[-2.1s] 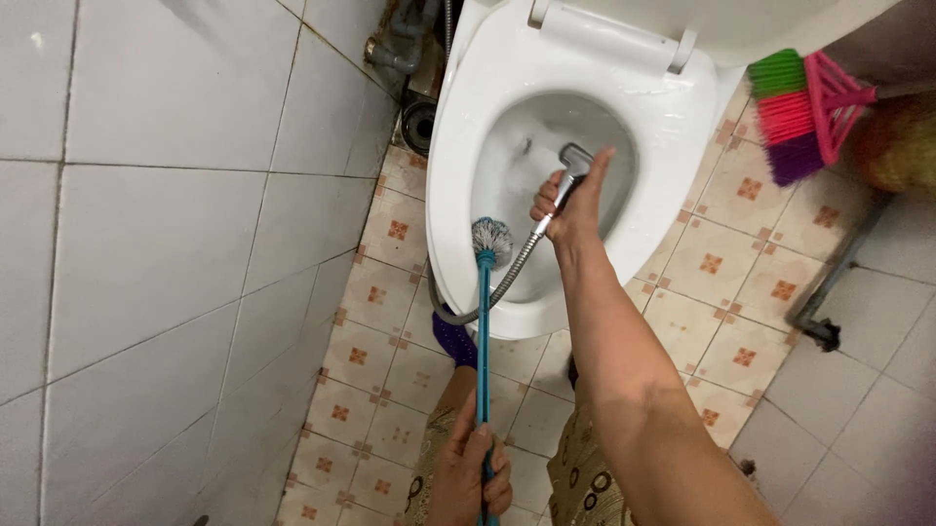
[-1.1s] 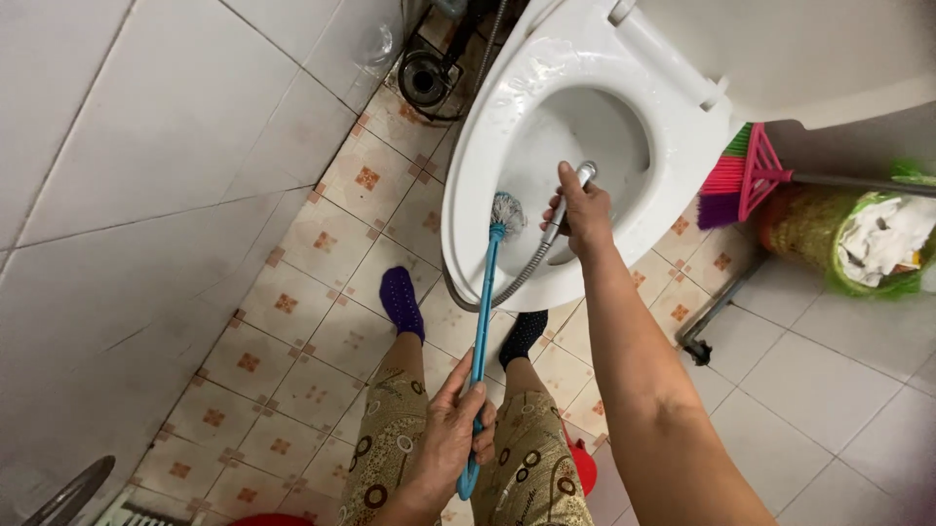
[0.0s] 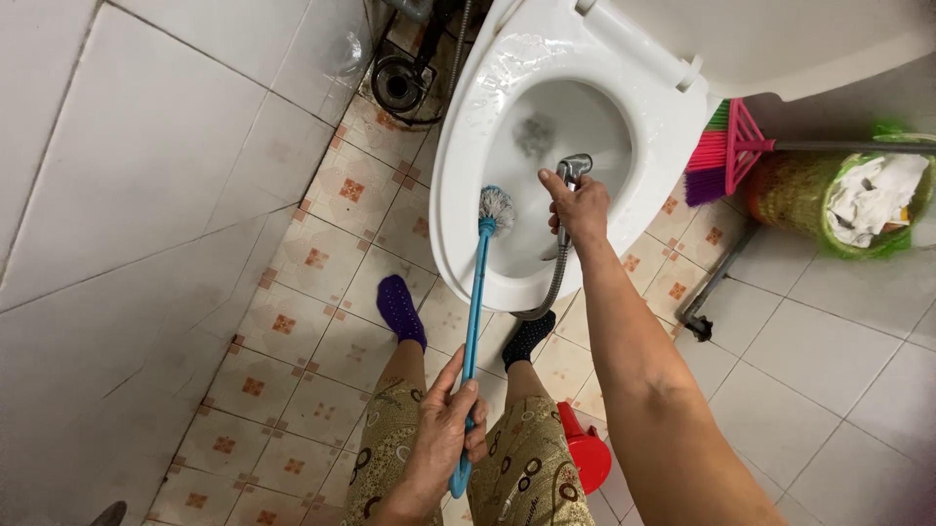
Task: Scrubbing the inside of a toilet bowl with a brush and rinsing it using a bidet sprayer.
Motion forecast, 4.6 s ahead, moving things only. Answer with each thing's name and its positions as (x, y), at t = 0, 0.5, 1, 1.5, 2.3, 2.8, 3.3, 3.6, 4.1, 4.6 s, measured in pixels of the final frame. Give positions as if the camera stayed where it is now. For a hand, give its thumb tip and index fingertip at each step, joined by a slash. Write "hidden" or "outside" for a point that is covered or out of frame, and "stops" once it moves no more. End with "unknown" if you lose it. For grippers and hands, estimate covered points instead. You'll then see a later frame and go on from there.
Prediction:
blue toilet brush handle: (474, 319) (471, 319) (474, 318) (489, 313) (477, 214) (534, 238) (496, 279) (483, 223) (480, 190) (588, 202)
round bristled toilet brush head: (494, 209) (497, 208) (502, 212) (507, 207) (524, 189) (546, 247) (552, 269) (512, 237) (531, 114) (632, 113)
chrome bidet sprayer with hose: (570, 177) (562, 218) (575, 215) (552, 192) (641, 238) (651, 244) (646, 244) (649, 246) (650, 242) (652, 251)
left hand: (474, 384)/(462, 345) (470, 377)/(460, 341) (472, 381)/(462, 343) (501, 373)/(482, 336) (451, 249)/(445, 228) (512, 234)/(502, 236) (499, 287)/(483, 271) (460, 230)/(446, 237) (455, 262)/(461, 225) (573, 256)/(577, 213)
right hand: (543, 170)/(559, 190) (549, 189)/(543, 223) (560, 186)/(554, 219) (529, 203)/(535, 207) (644, 240)/(612, 250) (648, 247)/(621, 253) stops

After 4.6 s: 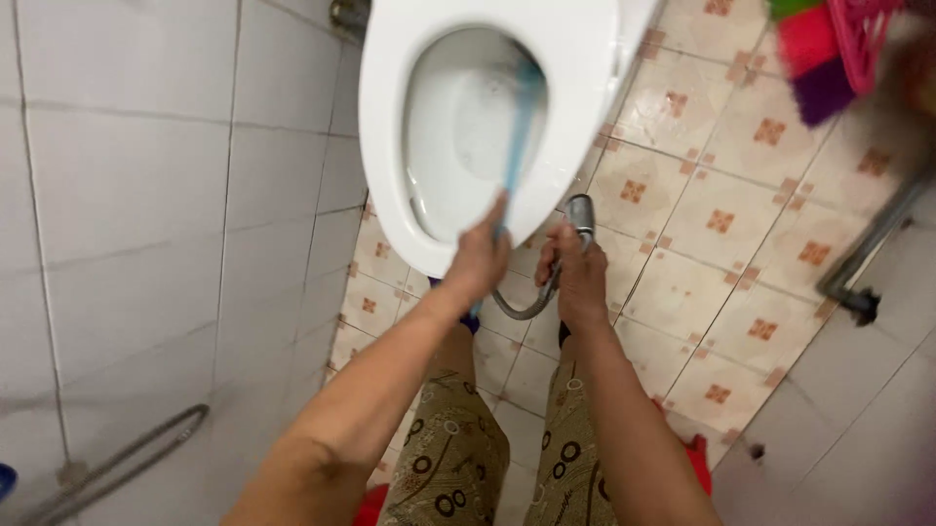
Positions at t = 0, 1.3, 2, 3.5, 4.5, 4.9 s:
blue toilet brush handle: (509, 183) (385, 219) (412, 197) (406, 283) (423, 286) (419, 285)
round bristled toilet brush head: (528, 76) (460, 236) (481, 124) (437, 182) (434, 201) (422, 195)
chrome bidet sprayer with hose: (579, 224) (584, 203) (520, 233) (510, 246) (578, 175) (568, 145)
left hand: (500, 242)/(503, 196) (354, 218)/(384, 225) (359, 272)/(382, 229) (381, 354)/(389, 311) (408, 366)/(411, 325) (412, 357)/(413, 315)
right hand: (568, 222)/(548, 234) (567, 204)/(553, 221) (523, 206)/(510, 249) (482, 223)/(517, 261) (546, 157)/(578, 210) (533, 140)/(585, 164)

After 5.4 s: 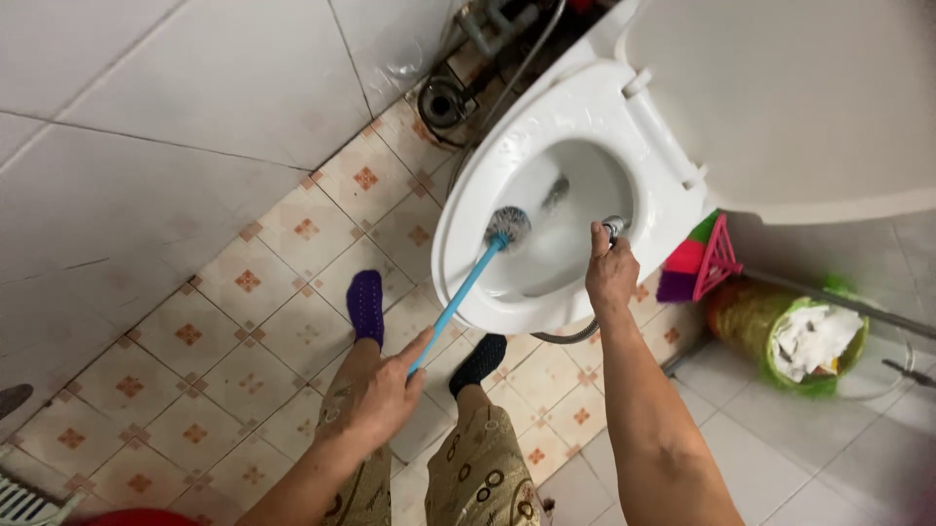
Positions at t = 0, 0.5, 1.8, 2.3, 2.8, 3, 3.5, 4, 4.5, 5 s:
blue toilet brush handle: (458, 298) (455, 304) (461, 303) (466, 158) (484, 112) (506, 92) (493, 113) (540, 101) (474, 129) (463, 129)
round bristled toilet brush head: (507, 226) (504, 231) (520, 224) (531, 51) (564, 16) outside (571, 31) (607, 9) (542, 35) (529, 48)
chrome bidet sprayer with hose: (611, 231) (612, 209) (625, 126) (631, 149) (637, 159) (641, 163) (639, 162) (636, 180) (638, 188) (632, 196)
left hand: (420, 372)/(427, 324) (422, 377)/(429, 330) (422, 366)/(435, 322) (437, 217)/(444, 184) (437, 170)/(455, 132) (454, 133)/(465, 126) (458, 138)/(441, 168) (488, 176)/(508, 130) (448, 158)/(443, 183) (418, 195)/(439, 150)
right hand: (599, 223)/(601, 255) (610, 204)/(591, 231) (648, 121)/(604, 154) (660, 149)/(602, 174) (663, 166)/(606, 183) (668, 167)/(606, 183) (676, 168)/(604, 176) (676, 188)/(602, 188) (676, 203)/(604, 198) (672, 208)/(598, 203)

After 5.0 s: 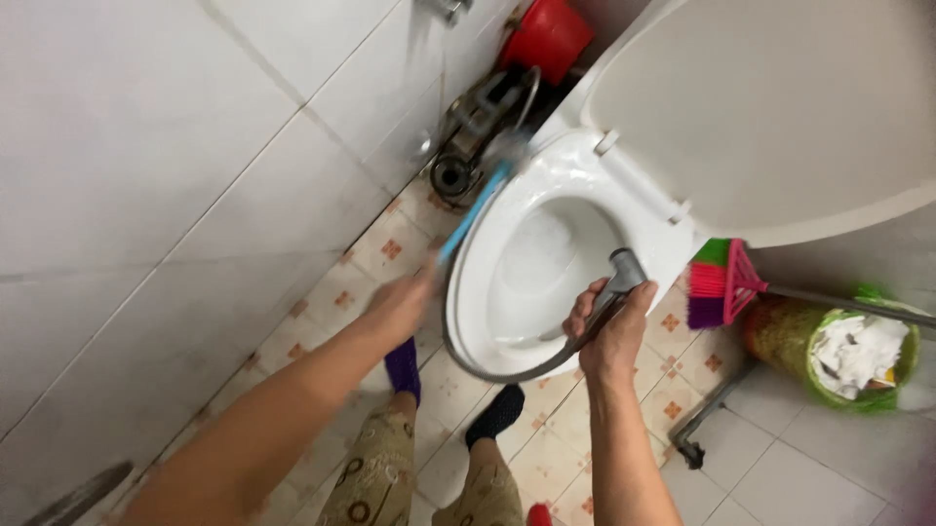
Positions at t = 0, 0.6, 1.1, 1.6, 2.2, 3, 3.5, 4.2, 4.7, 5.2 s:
blue toilet brush handle: (462, 228) (477, 214) (511, 166) (500, 186) (494, 216) (572, 227) (660, 383) (659, 353) (568, 356) (512, 352)
round bristled toilet brush head: (509, 152) (540, 142) (579, 90) (571, 115) (585, 146) (673, 135) (757, 385) (768, 353) hidden hidden
chrome bidet sprayer with hose: (623, 273) (623, 272) (623, 260) (626, 275) (623, 289) (661, 317) (755, 417) (752, 412) (698, 353) (683, 341)
left hand: (430, 292)/(443, 249) (436, 247)/(449, 244) (466, 212)/(474, 202) (472, 209)/(461, 249) (442, 259)/(466, 226) (556, 262)/(555, 231) (624, 412)/(639, 381) (628, 393)/(631, 362) (550, 420)/(547, 406) (496, 413)/(496, 399)
right hand: (662, 283)/(594, 280) (657, 282)/(592, 282) (654, 273)/(591, 275) (662, 290)/(597, 285) (657, 299)/(593, 294) (690, 329)/(624, 320) (781, 439)/(718, 412) (776, 431)/(721, 406) (735, 362)/(667, 357) (718, 354)/(650, 346)

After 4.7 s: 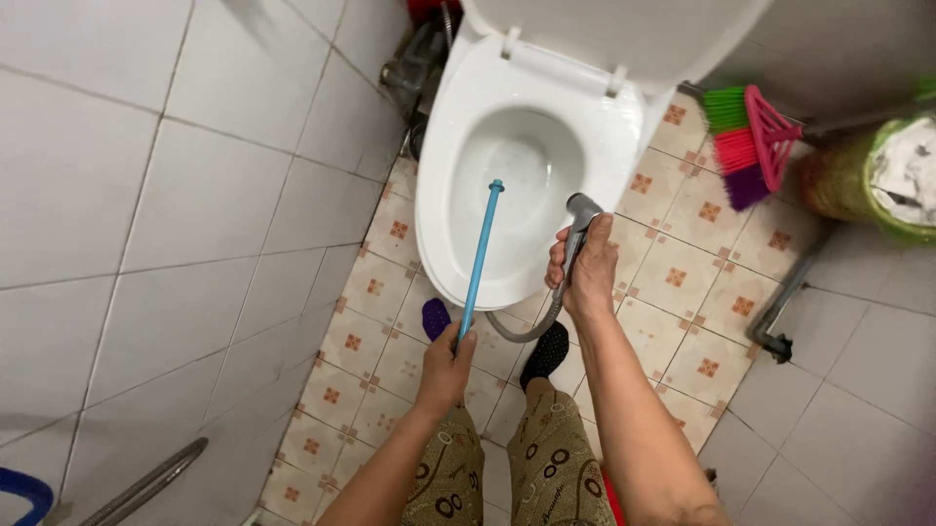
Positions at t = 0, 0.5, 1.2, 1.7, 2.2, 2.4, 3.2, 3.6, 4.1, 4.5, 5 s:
blue toilet brush handle: (477, 269) (439, 283) (417, 286) (421, 296) (420, 289) (420, 292) (341, 215) (302, 252) (319, 271) (331, 265) (338, 267)
chrome bidet sprayer with hose: (581, 218) (569, 212) (510, 228) (567, 266) (564, 231) (562, 236) (415, 168) outside outside outside outside
left hand: (470, 332)/(475, 322) (435, 341)/(439, 330) (419, 342)/(425, 331) (423, 343)/(429, 332) (425, 343)/(431, 333) (424, 342)/(432, 337) (373, 291)/(377, 281) (326, 323)/(332, 329) (335, 334)/(341, 338) (343, 327)/(351, 333) (349, 328)/(358, 336)
right hand: (613, 213)/(559, 235) (595, 211)/(547, 230) (533, 225)/(496, 253) (592, 257)/(553, 281) (581, 227)/(545, 251) (577, 234)/(542, 258) (387, 161)/(381, 186) outside outside outside outside

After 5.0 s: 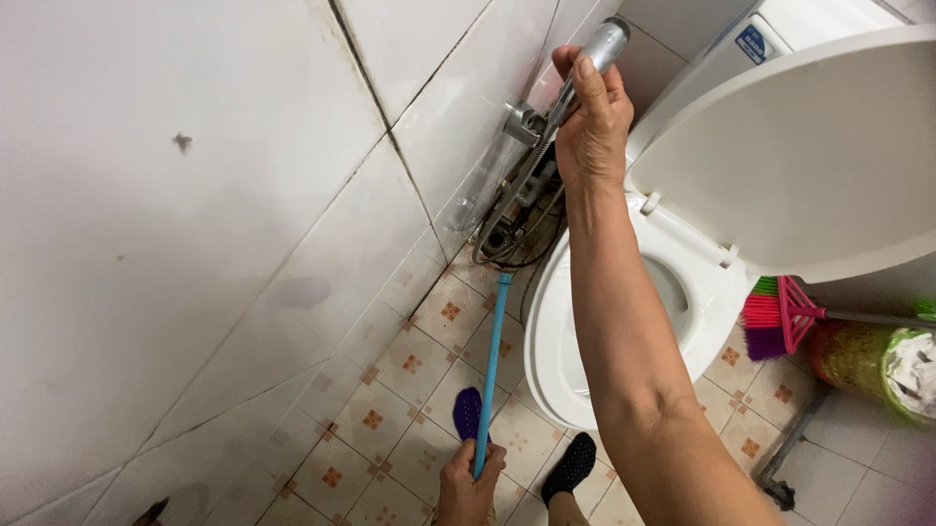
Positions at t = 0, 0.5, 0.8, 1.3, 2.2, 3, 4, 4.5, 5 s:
blue toilet brush handle: (490, 377) (497, 376) (519, 388) (744, 478) (680, 475) (710, 456) (748, 458) (889, 493) outside
round bristled toilet brush head: hidden hidden hidden (636, 322) (636, 322) (655, 326) (729, 361) outside outside
chrome bidet sprayer with hose: (597, 56) (597, 87) (578, 60) stops
left hand: (498, 449)/(498, 456) (506, 448)/(503, 458) (526, 465)/(518, 472) outside/(685, 516) (597, 355)/(601, 344) (669, 324)/(661, 333) (743, 375)/(728, 371) outside outside
right hand: (584, 67)/(576, 53) (629, 72)/(580, 79) (637, 299)/(619, 303) (709, 483)/(691, 479) (683, 481)/(667, 474) (719, 469)/(699, 458) (754, 507)/(754, 487) outside outside

